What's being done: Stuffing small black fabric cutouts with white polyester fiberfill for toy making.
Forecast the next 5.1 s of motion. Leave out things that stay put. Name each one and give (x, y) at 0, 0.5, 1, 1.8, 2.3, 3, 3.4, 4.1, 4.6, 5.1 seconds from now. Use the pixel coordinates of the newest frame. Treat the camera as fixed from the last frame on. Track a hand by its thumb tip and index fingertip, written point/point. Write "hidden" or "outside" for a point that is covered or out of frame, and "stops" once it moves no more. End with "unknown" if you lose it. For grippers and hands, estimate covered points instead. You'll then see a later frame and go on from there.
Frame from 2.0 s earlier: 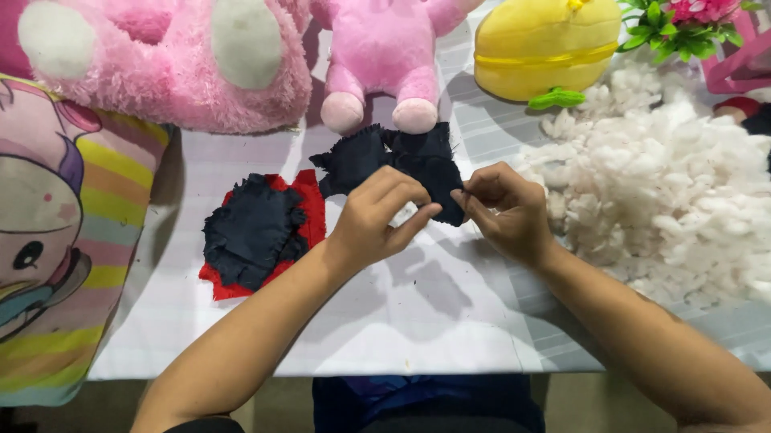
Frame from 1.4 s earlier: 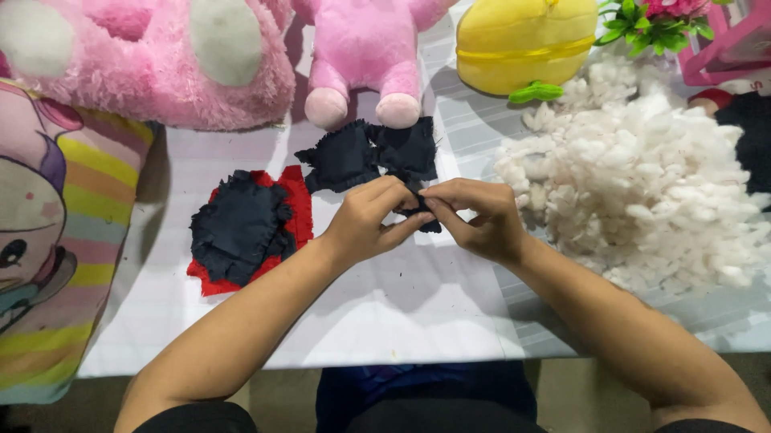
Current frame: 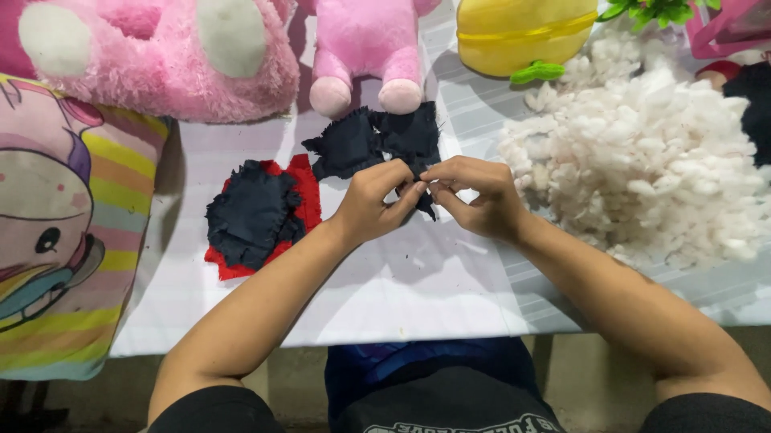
small black fabric pouch: (418, 189) (418, 190) (418, 192) (420, 193) (421, 194) (422, 195) (428, 186) (448, 182) (444, 186) (440, 188)
left hand: (424, 181)/(412, 194) (424, 183)/(413, 196) (422, 183)/(411, 197) (423, 186)/(411, 199) (423, 186)/(411, 198) (424, 185)/(411, 197) (433, 184)/(421, 194) (447, 169)/(430, 188) (441, 179)/(430, 193) (443, 184)/(426, 194)
right hand: (436, 184)/(422, 181) (435, 185)/(420, 183) (435, 185)/(420, 181) (432, 186)/(421, 183) (433, 185)/(421, 184) (436, 185)/(425, 180) (442, 170)/(432, 164) (454, 156)/(450, 157) (449, 162)/(443, 160) (446, 164)/(440, 164)

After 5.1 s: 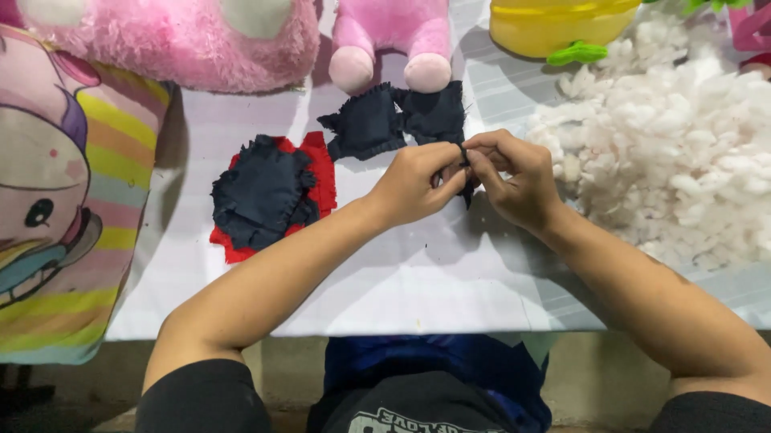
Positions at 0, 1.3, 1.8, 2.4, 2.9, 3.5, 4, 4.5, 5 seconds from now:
left hand: (471, 170)/(451, 180) (466, 172)/(458, 177) (464, 167)/(454, 177) (457, 149)/(446, 168) (450, 166)/(439, 181) (454, 168)/(441, 182) (454, 168)/(443, 181) (453, 163)/(447, 176) (464, 167)/(453, 177)
right hand: (475, 149)/(467, 148) (470, 152)/(464, 150) (470, 150)/(463, 149) (474, 161)/(465, 118) (468, 163)/(458, 129) (469, 166)/(457, 137) (468, 165)/(456, 136) (469, 160)/(460, 134) (476, 162)/(465, 125)

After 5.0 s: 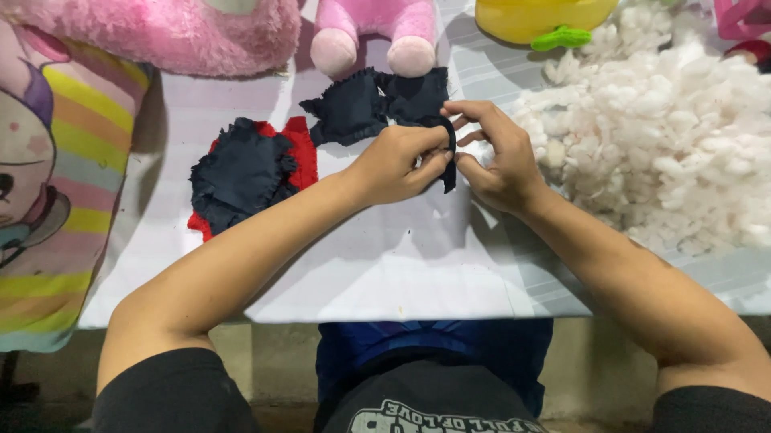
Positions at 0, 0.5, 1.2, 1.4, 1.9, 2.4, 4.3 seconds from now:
small black fabric pouch: (448, 153) (451, 150) (450, 124) (453, 126) (447, 131) (452, 138) (540, 196)
left hand: (446, 151)/(436, 162) (454, 152)/(444, 152) (419, 112)/(431, 108) (418, 113)/(430, 106) (429, 123)/(435, 121) (433, 129)/(436, 129) (264, 50)/(241, 42)
right hand: (459, 146)/(447, 106) (457, 138)/(452, 128) (461, 127)/(461, 122) (463, 123)/(458, 120) (464, 128)/(456, 115) (466, 133)/(463, 120) (571, 190)/(561, 199)

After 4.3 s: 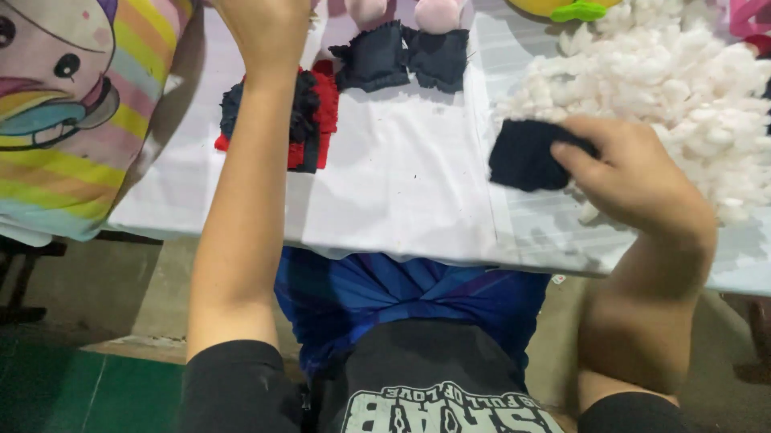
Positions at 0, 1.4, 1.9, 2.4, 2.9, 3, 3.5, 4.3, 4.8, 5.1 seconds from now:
small black fabric pouch: (534, 155) (472, 103) (476, 96) (468, 88) (471, 88) (472, 87) (463, 61) (511, 65) (505, 80) (477, 89)
left hand: outside (448, 101)/(453, 96) (457, 95)/(450, 75) (444, 76)/(448, 75) (448, 70)/(445, 71) (447, 71)/(442, 79) (459, 75)/(466, 71) (431, 130)/(440, 112) (477, 102)/(474, 107) (483, 108)/(491, 107)
right hand: (561, 150)/(552, 160) (499, 88)/(496, 79) (506, 83)/(506, 79) (501, 88)/(499, 86) (500, 86)/(504, 78) (502, 86)/(509, 76) (493, 90)/(502, 83) (546, 68)/(548, 65) (518, 72)/(531, 72) (494, 92)/(494, 84)

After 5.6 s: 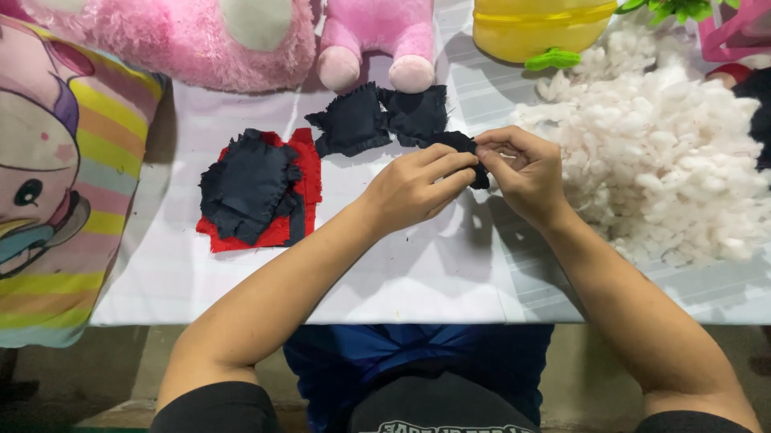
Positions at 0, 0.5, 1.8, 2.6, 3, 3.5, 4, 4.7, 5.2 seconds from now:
small black fabric pouch: (463, 154) (463, 161) (459, 152) (468, 134) (485, 119) (483, 121) (478, 122) (466, 163) (446, 154)
left hand: (470, 175)/(481, 172) (469, 173)/(483, 169) (477, 173)/(461, 166) (452, 195)/(459, 131) (430, 287)/(428, 247) (371, 272)/(371, 260) (420, 237)/(418, 231) (456, 180)/(454, 178) (428, 143)/(438, 143)
right hand: (482, 148)/(479, 139) (479, 154)/(474, 147) (486, 154)/(477, 147) (479, 152)/(485, 152) (494, 139)/(500, 146) (495, 141)/(496, 140) (492, 143)/(494, 140) (474, 162)/(464, 158) (475, 151)/(487, 161)

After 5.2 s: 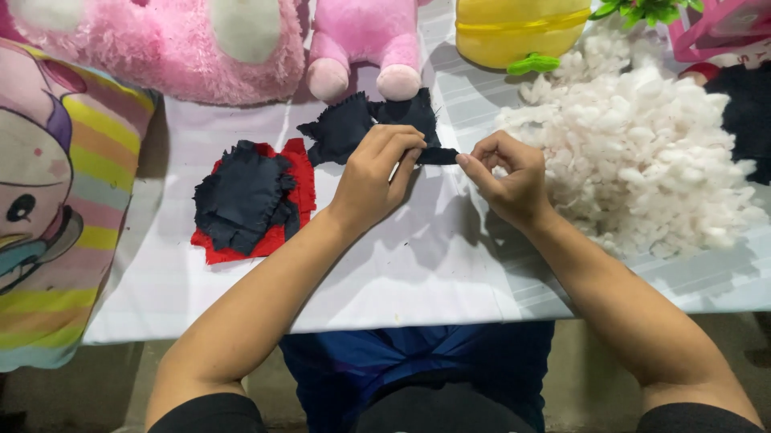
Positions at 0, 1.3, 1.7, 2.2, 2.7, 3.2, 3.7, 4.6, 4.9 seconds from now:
small black fabric pouch: (434, 155) (450, 166) (440, 173) (436, 169) (439, 178) (435, 175) (429, 170) (420, 169) (421, 172)
left hand: (416, 145)/(425, 144) (441, 181)/(448, 177) (439, 175)/(438, 170) (441, 176)/(445, 174) (439, 174)/(447, 163) (446, 174)/(448, 162) (426, 161)/(428, 156) (425, 161)/(429, 148) (425, 159)/(435, 152)
right hand: (463, 152)/(475, 161) (445, 177)/(458, 181) (453, 179)/(450, 177) (446, 174)/(440, 176) (454, 175)/(449, 169) (468, 172)/(443, 173) (478, 140)/(483, 119) (482, 168)/(467, 152) (476, 161)/(466, 154)

